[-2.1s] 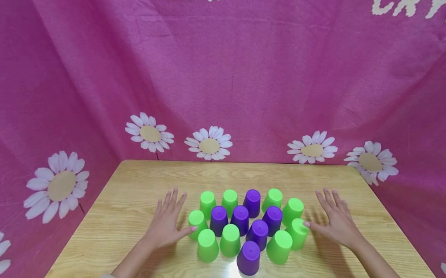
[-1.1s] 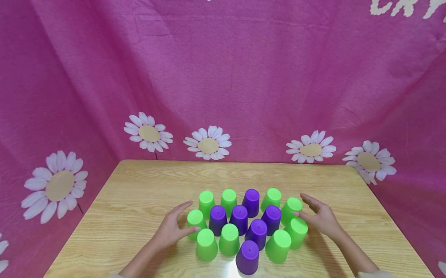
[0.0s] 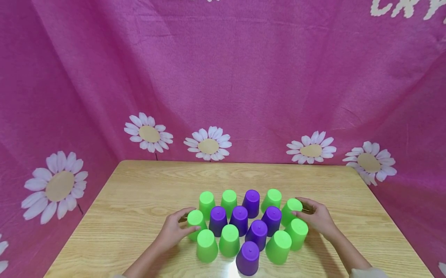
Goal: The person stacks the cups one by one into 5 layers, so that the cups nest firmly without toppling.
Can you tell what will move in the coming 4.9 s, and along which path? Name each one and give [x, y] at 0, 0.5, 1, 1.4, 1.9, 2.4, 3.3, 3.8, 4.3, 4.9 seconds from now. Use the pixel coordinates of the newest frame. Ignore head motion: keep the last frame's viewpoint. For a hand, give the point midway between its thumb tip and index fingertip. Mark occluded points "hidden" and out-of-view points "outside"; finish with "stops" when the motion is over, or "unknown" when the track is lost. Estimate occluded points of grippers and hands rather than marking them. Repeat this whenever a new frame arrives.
green plastic cup: [197, 224] [193, 219] [188, 209] [188, 200] [187, 193] [191, 187] [205, 181] [215, 182] [217, 185] [218, 185]
left hand: [202, 214] [198, 209] [194, 200] [192, 191] [192, 184] [196, 177] [209, 172] [218, 173] [221, 176] [222, 177]

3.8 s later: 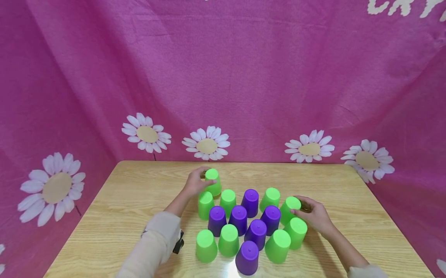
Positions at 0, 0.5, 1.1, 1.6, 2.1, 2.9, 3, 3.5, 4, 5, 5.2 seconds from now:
green plastic cup: [291, 209] [291, 209] [291, 209] [291, 208] [294, 198] [287, 180] [286, 178] [273, 174] [258, 173] [240, 174] [236, 177]
left hand: [216, 173] [220, 176] [221, 176] [222, 174] [215, 174] [208, 181] [208, 182] [209, 189] [210, 193] stops
right hand: [291, 200] [292, 200] [292, 200] [292, 200] [296, 188] [291, 171] [289, 170] [276, 165] [262, 165] [242, 166] [239, 168]

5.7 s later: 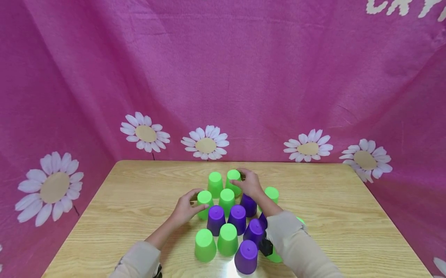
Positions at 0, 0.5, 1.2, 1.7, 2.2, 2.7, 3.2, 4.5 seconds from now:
green plastic cup: [205, 205] [205, 205] [205, 204] [203, 201] [200, 193] [200, 184] [206, 178] [235, 173]
left hand: [210, 195] [211, 195] [211, 194] [208, 191] [204, 183] [204, 175] [210, 170] [238, 164]
right hand: [236, 173] [234, 175] [242, 172] [252, 172] [263, 177] [269, 185] [272, 190] [272, 192]

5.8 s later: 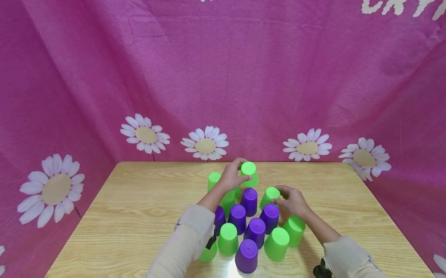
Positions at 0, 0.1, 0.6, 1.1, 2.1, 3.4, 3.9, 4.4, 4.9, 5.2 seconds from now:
green plastic cup: [270, 198] [270, 198] [270, 198] [271, 198] [271, 198] [269, 186] stops
left hand: [251, 168] [251, 169] [251, 172] [252, 177] [250, 181] [247, 172] [233, 172] [223, 188] [219, 198] [216, 201]
right hand: [273, 191] [273, 191] [273, 192] [274, 192] [274, 192] [273, 176] [270, 176] [272, 178] [273, 176] [275, 172]

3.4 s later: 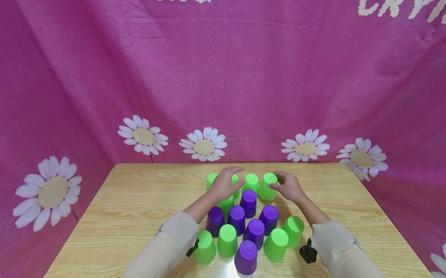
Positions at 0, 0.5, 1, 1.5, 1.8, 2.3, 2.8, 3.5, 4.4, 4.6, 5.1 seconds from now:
left hand: [246, 173] [232, 173] [222, 189] [218, 199] [215, 202] [212, 211] [211, 221] [212, 229] [211, 236] stops
right hand: [271, 177] [269, 177] [271, 178] [272, 176] [273, 173] [265, 176] [257, 179] [239, 184] [228, 189] [227, 192] [226, 194]

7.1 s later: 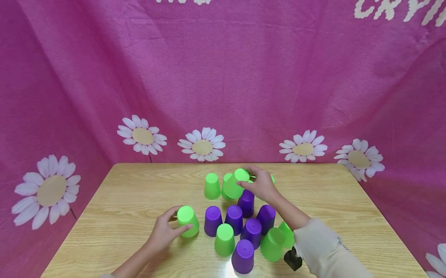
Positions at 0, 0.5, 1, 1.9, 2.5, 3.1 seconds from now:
green plastic cup: [236, 183] [249, 181] [262, 180] [284, 180] [289, 185] [284, 189]
green plastic cup: [187, 221] [184, 208] [183, 203] [188, 194] [191, 192] [196, 193]
left hand: [194, 212] [189, 200] [189, 195] [193, 186] [196, 185] [200, 185]
right hand: [242, 174] [254, 171] [266, 171] [288, 171] [291, 176] [287, 178]

